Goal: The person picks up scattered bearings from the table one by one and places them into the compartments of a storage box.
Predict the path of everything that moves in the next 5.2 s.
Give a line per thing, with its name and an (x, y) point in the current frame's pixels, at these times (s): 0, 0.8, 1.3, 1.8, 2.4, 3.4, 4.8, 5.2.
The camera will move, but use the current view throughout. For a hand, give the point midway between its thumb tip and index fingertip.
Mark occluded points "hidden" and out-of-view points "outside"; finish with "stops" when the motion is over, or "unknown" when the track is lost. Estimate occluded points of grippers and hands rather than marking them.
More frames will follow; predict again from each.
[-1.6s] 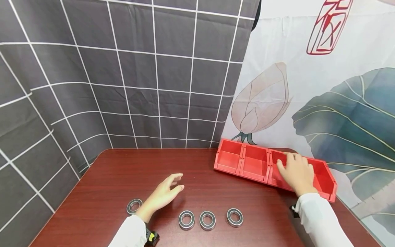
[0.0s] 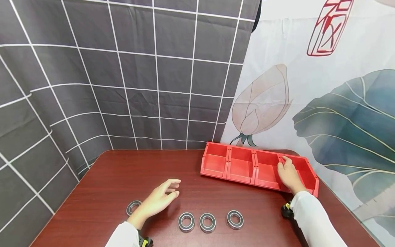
red four-compartment storage box: (256, 169) (241, 167) (229, 165) (221, 164) (213, 162) (210, 161) stops
steel ball bearing: (135, 209) (135, 209) (135, 209) (135, 209) (135, 209) (135, 209) (137, 207) (146, 200)
left hand: (182, 188) (182, 191) (184, 193) (184, 194) (184, 196) (156, 193) (145, 212) (153, 202)
right hand: (286, 160) (268, 155) (255, 153) (248, 151) (239, 149) (236, 149) stops

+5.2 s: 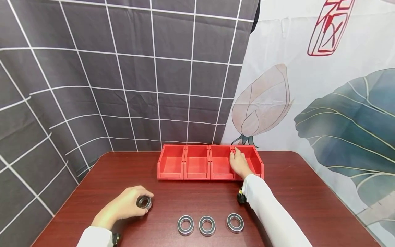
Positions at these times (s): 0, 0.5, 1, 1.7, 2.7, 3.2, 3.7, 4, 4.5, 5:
steel ball bearing: (144, 202) (152, 190) (161, 178) (169, 163) (173, 160) (176, 161) stops
left hand: (152, 205) (159, 189) (167, 176) (176, 163) (179, 160) (180, 161) (182, 164) stops

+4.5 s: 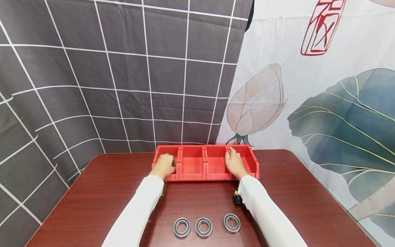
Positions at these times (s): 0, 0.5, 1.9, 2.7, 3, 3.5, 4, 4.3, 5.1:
left hand: (177, 167) (178, 168) (175, 164) (175, 166) (176, 167) (180, 175) (186, 194) (189, 205) (190, 224)

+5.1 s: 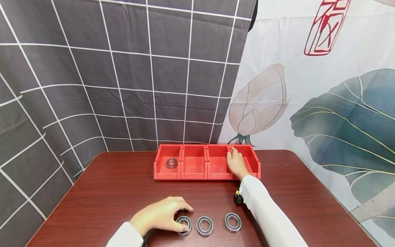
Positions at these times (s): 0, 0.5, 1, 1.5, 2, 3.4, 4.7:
steel ball bearing: (183, 226) (184, 225) (183, 226) (183, 225) (183, 216) (188, 173) (195, 162)
left hand: (192, 222) (193, 228) (191, 232) (190, 229) (189, 219) (195, 173) (202, 162)

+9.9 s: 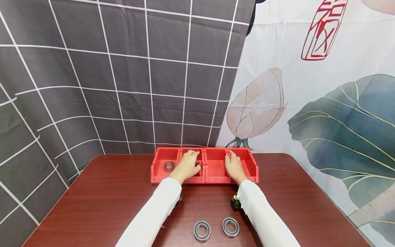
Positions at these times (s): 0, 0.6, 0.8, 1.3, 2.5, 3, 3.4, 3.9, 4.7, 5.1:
left hand: (201, 159) (190, 155) (186, 154) (182, 154) stops
right hand: (231, 154) (231, 153) (231, 153) (231, 153) (231, 154) (231, 154) (231, 156) (233, 163) (225, 212) (227, 227)

